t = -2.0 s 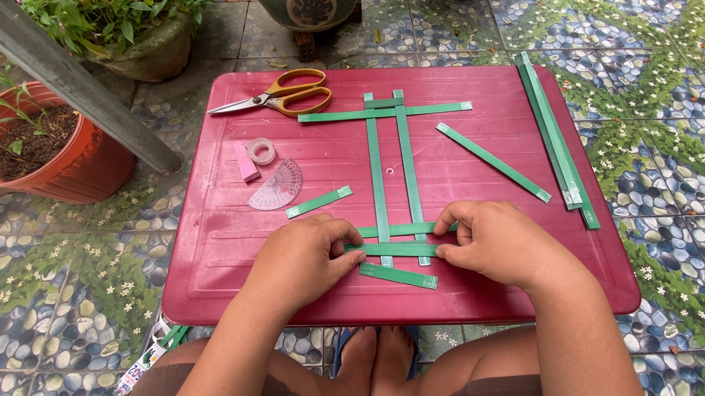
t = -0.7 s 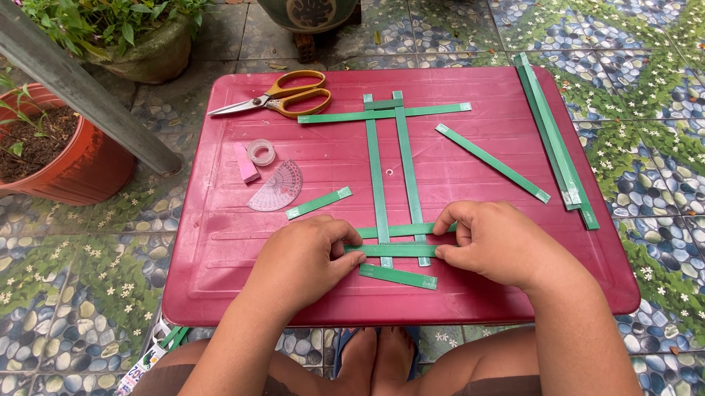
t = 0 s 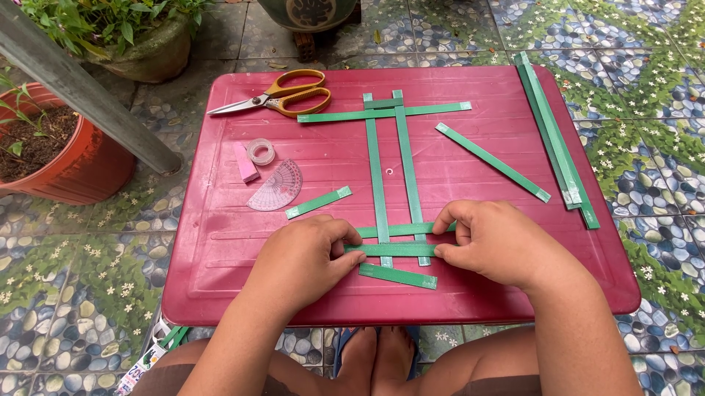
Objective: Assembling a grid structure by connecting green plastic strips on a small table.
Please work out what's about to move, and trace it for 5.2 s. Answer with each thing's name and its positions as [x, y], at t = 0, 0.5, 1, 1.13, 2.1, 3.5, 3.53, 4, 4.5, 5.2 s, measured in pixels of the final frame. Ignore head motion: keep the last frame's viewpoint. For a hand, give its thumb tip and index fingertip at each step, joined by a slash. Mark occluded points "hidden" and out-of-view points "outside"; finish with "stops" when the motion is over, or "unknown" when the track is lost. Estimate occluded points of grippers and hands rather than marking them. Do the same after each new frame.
long green plastic strip: [394, 250] [394, 250] [393, 251] [393, 251] [392, 254] [391, 265] stops
left hand: [355, 259]/[356, 247] [354, 260]/[355, 248] [354, 260]/[354, 248] [354, 259]/[354, 247] [380, 281]/[382, 254] [373, 276]/[373, 263] stops

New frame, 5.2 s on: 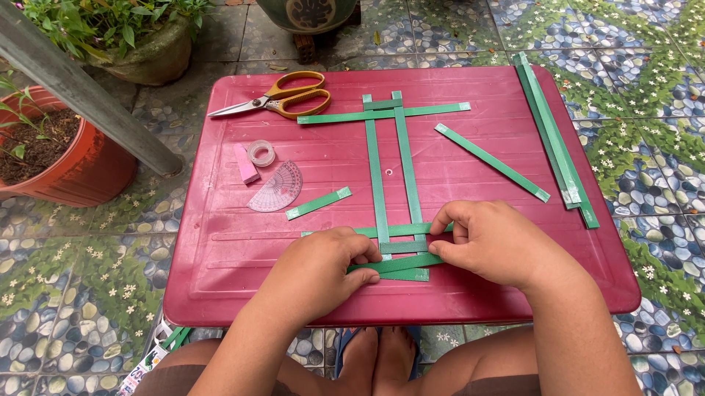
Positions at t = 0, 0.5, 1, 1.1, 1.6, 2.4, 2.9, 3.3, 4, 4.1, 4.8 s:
long green plastic strip: [391, 265] [391, 265] [393, 247] [386, 239] [335, 194] [322, 195] [318, 199] [317, 199] [297, 186] stops
left hand: [371, 276]/[371, 262] [371, 276]/[372, 265] [357, 263]/[357, 257] [353, 254]/[354, 247] [305, 216]/[306, 208] [298, 220]/[299, 206] [299, 224]/[295, 216] [297, 222]/[297, 217] [280, 206]/[283, 188] [281, 208]/[283, 189] [296, 215]/[291, 197]
right hand: [440, 249]/[435, 239] [440, 248]/[435, 239] [446, 225]/[446, 228] [445, 215]/[442, 221] [444, 211]/[441, 212] [440, 215]/[438, 215] [441, 217]/[436, 217] [438, 218]/[436, 218] [439, 218]/[437, 219] [439, 218]/[437, 219] [488, 211]/[484, 216]

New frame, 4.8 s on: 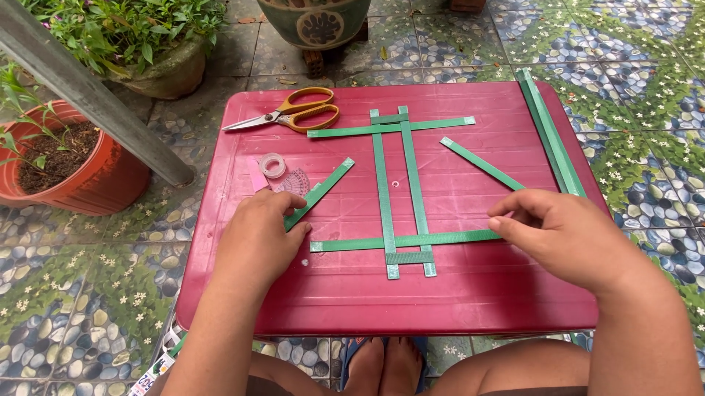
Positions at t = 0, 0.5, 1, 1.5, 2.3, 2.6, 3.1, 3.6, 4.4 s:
left hand: [305, 226]/[301, 208] [299, 224]/[301, 208] [296, 222]/[299, 207] [300, 212]/[302, 219] [312, 223]/[310, 232] [367, 277]/[352, 239] [379, 278]/[366, 242] [382, 277]/[367, 245] [318, 213]/[322, 217]
right hand: [493, 223]/[490, 228] [485, 218]/[479, 222] [480, 218]/[475, 221] [485, 218]/[479, 223] [499, 220]/[481, 225] [491, 225]/[474, 231] [485, 232]/[467, 232] [474, 235]/[459, 234] [461, 228]/[452, 231]

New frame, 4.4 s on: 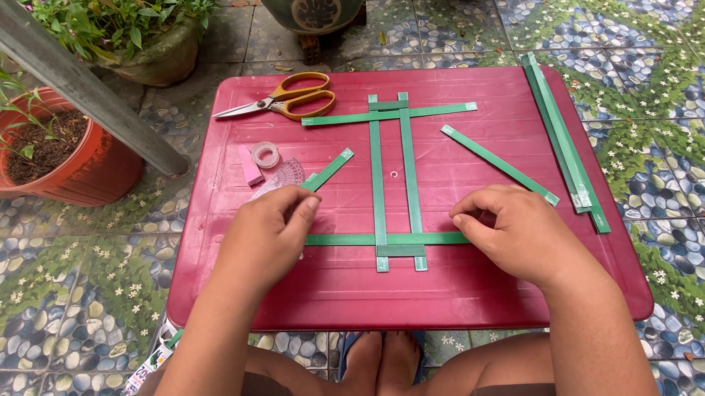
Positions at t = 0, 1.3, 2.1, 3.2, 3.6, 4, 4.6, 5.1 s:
left hand: [312, 204]/[316, 208] [299, 201]/[301, 209] [269, 179]/[293, 184] [266, 177]/[292, 178] [267, 177]/[294, 178] [269, 179]/[297, 180] stops
right hand: [460, 220]/[451, 222] [495, 200]/[485, 206] [493, 191]/[484, 197] [495, 186]/[486, 185] [494, 186]/[484, 187] stops

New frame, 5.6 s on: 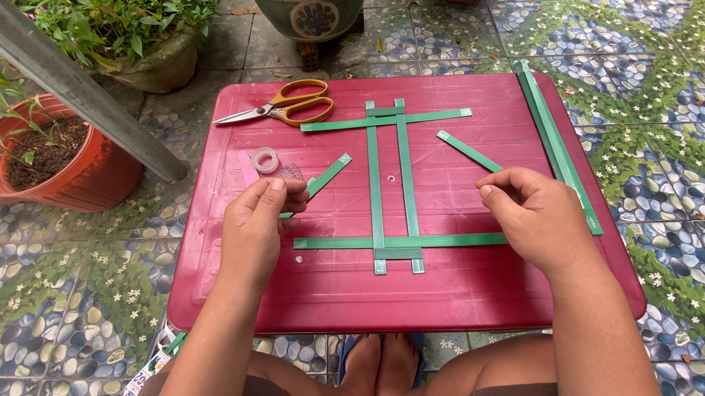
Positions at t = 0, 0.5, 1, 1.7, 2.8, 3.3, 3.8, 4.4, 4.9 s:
left hand: [278, 184]/[303, 187] [311, 199]/[320, 200] [376, 259]/[377, 226] [380, 270]/[382, 241] [380, 267]/[379, 236] [378, 266]/[376, 236] [377, 264]/[375, 247] [376, 262]/[372, 242] [376, 262]/[370, 241]
right hand: [489, 192]/[480, 191] [480, 198]/[471, 197] [436, 233]/[426, 227] [425, 252]/[415, 248] stops

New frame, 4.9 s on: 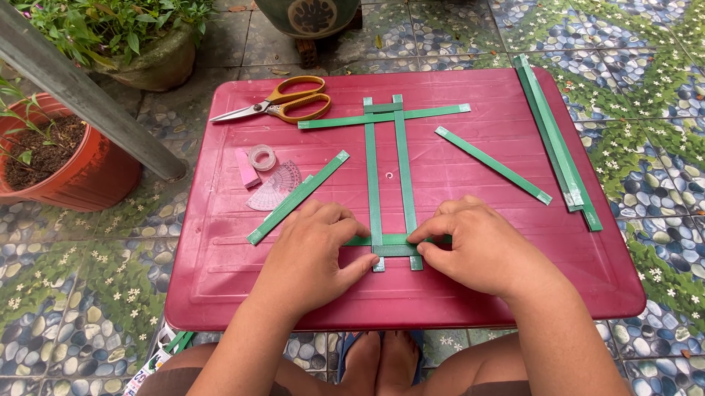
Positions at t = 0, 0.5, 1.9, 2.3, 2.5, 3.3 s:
right hand: [422, 250]/[412, 245] [423, 247]/[413, 244] [425, 237]/[414, 229] stops

